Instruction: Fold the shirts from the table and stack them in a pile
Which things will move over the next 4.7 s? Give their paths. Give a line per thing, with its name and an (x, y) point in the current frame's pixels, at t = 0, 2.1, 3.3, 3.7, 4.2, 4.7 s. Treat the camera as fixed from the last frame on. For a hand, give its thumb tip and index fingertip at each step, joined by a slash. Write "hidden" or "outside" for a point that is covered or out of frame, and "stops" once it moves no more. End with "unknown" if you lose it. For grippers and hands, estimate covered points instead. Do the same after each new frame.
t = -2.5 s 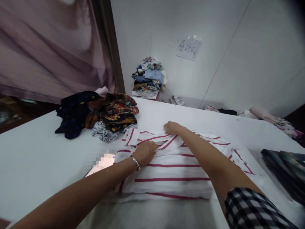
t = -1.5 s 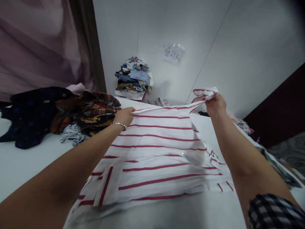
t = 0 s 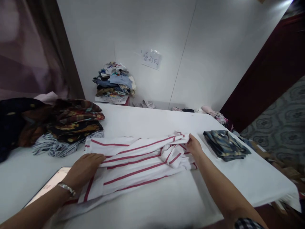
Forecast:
white shirt with red stripes: (138, 164) (136, 163) (147, 156) (144, 158) (145, 160) (146, 157)
left hand: (94, 164)/(107, 160) (114, 144)/(112, 139) (112, 149)/(115, 151) (102, 149)/(106, 150) (101, 152)/(106, 153) (100, 159)/(108, 158)
right hand: (188, 132)/(187, 135) (178, 125)/(179, 125) (202, 154)/(198, 153) (198, 166)/(191, 164) (196, 162)/(192, 162) (175, 127)/(173, 131)

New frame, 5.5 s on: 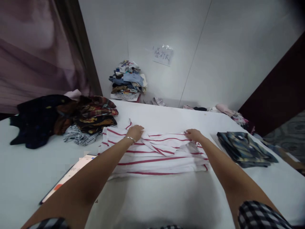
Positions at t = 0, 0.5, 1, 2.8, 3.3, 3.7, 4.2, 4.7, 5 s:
white shirt with red stripes: (155, 154) (160, 155) (160, 151) (148, 154) (152, 151) (151, 153) (170, 152) (172, 154) (172, 154)
left hand: (142, 131)/(144, 130) (131, 132)/(138, 129) (129, 124)/(126, 127) (117, 137)/(111, 137) (121, 135)/(117, 137) unknown
right hand: (187, 135)/(185, 134) (192, 134)/(192, 135) (193, 134)/(195, 136) (195, 132)/(198, 135) (204, 133)/(204, 134) (185, 133)/(186, 128) (180, 144)/(179, 139) (156, 154)/(155, 145) (154, 157)/(155, 147)

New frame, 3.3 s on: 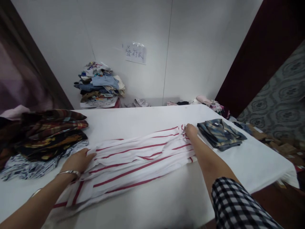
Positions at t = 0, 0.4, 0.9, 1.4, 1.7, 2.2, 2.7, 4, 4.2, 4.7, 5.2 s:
white shirt with red stripes: (136, 160) (136, 162) (155, 156) (157, 158) (157, 157) (157, 155) (168, 152) (149, 161) (140, 163) (142, 164) (150, 163)
right hand: (187, 127)/(187, 128) (168, 133)/(168, 126) (166, 144)/(164, 139) (139, 163)/(138, 152) (138, 167)/(138, 155) (139, 167)/(137, 158) (151, 145)/(149, 138) (115, 181)/(117, 164) (135, 177)/(135, 163) (140, 167)/(142, 151) (128, 148)/(123, 148)

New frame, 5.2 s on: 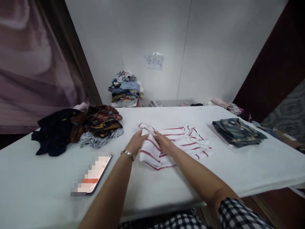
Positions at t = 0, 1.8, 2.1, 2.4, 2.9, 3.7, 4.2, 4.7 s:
white shirt with red stripes: (172, 145) (173, 147) (173, 148) (174, 149) (173, 133) (166, 156) stops
right hand: (156, 131)/(151, 133) (190, 157)/(188, 146) (200, 166)/(198, 164) (190, 155)/(188, 154) (190, 140)/(190, 143) (192, 168)/(183, 159) (187, 160)/(185, 152) (188, 158)/(185, 146)

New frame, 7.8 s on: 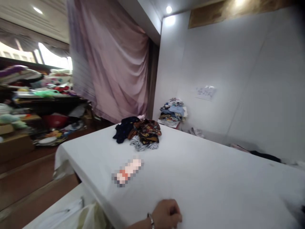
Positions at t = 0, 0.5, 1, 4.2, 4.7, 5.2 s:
red and brown plaid shirt: (150, 127) (150, 127) (151, 127) (195, 178) (200, 181) (206, 166)
left hand: (182, 219)/(181, 219) (165, 163)/(164, 163) (150, 127)/(148, 126) unknown

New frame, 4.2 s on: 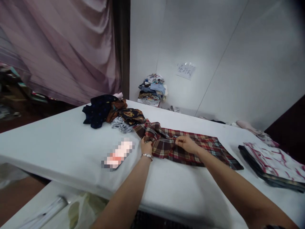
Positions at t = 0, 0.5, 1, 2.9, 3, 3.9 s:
red and brown plaid shirt: (183, 146) (182, 146) (190, 135) (198, 136) (195, 137) (193, 138)
right hand: (176, 142)/(176, 145) (154, 129)/(154, 126) (198, 98)/(198, 97) (230, 148)/(231, 142) (225, 156)/(224, 148) (195, 182)/(198, 159)

